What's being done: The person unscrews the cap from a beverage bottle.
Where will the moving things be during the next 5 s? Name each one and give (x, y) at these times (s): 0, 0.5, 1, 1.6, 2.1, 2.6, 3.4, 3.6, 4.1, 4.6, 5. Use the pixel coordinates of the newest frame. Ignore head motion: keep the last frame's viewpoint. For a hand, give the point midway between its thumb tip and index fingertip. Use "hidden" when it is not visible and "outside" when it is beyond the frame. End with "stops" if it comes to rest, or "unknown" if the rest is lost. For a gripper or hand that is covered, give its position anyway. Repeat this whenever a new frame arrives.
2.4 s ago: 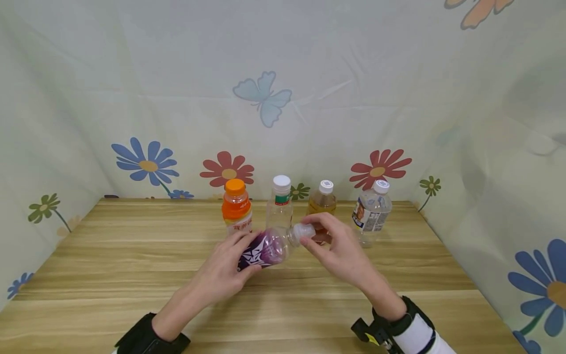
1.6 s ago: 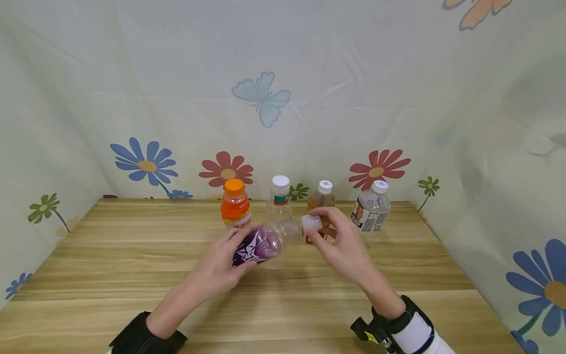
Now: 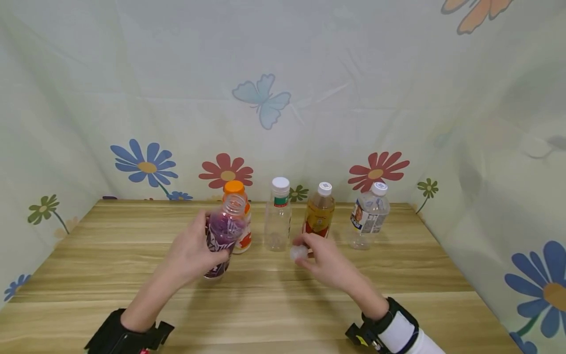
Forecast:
purple-label plastic bottle: (223, 237) (210, 229) (195, 222) (187, 217) stops
wide translucent bottle cap: (298, 253) (295, 263) (289, 269) (284, 274) stops
left hand: (229, 231) (216, 223) (201, 215) (191, 213) (188, 210) (185, 207) (174, 191) (175, 190) (179, 190) (181, 190) (184, 190)
right hand: (298, 251) (295, 260) (289, 267) (284, 273) (283, 275) (284, 266) (319, 217) (330, 207) (353, 194) (368, 188) (374, 186)

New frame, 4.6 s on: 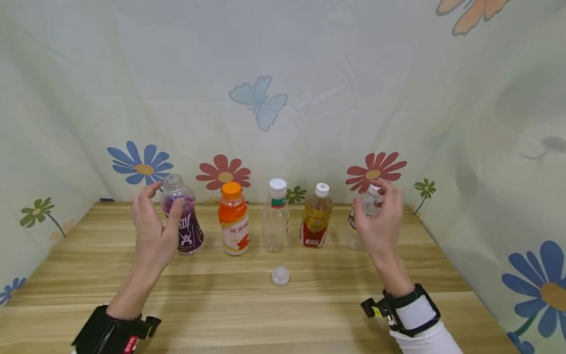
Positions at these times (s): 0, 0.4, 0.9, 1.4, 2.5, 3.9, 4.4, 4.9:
clear white-capped bottle with portrait label: (366, 213) (366, 213) (366, 213) (364, 215) (359, 218) (338, 225) (326, 225) (314, 226)
left hand: (178, 191) (181, 192) (184, 193) (189, 196) (198, 201) (206, 206) (212, 210) (223, 215)
right hand: (365, 189) (371, 187) (366, 189) (365, 194) (364, 195) (350, 197) (342, 200) (334, 203)

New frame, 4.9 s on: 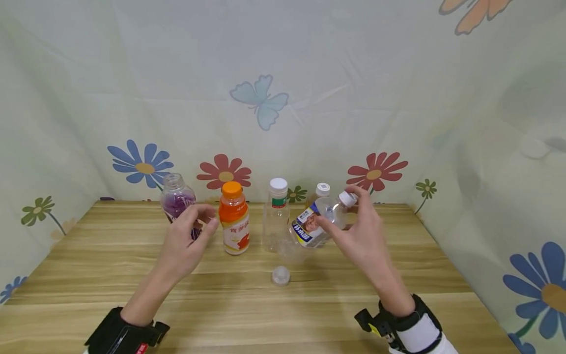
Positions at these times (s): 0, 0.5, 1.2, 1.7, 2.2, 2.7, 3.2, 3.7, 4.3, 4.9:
clear white-capped bottle with portrait label: (315, 225) (301, 230) (288, 236) (280, 237) (275, 237) (271, 237) (269, 237) (268, 239) stops
left hand: (223, 214) (242, 228) (260, 239) (265, 242) (266, 243) (265, 242) (261, 239) (258, 240) stops
right hand: (334, 203) (324, 209) (311, 215) (306, 218) (301, 217) (296, 219) (304, 212) (304, 218) (303, 220) (308, 228)

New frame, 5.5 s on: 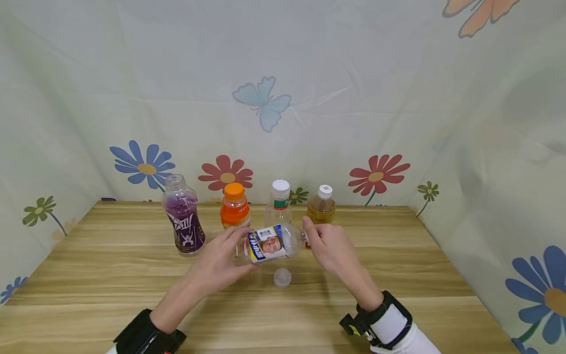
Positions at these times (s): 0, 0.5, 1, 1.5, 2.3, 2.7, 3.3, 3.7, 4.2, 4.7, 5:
right hand: (313, 232) (312, 233) (313, 235) (312, 238) (308, 231) (306, 226) stops

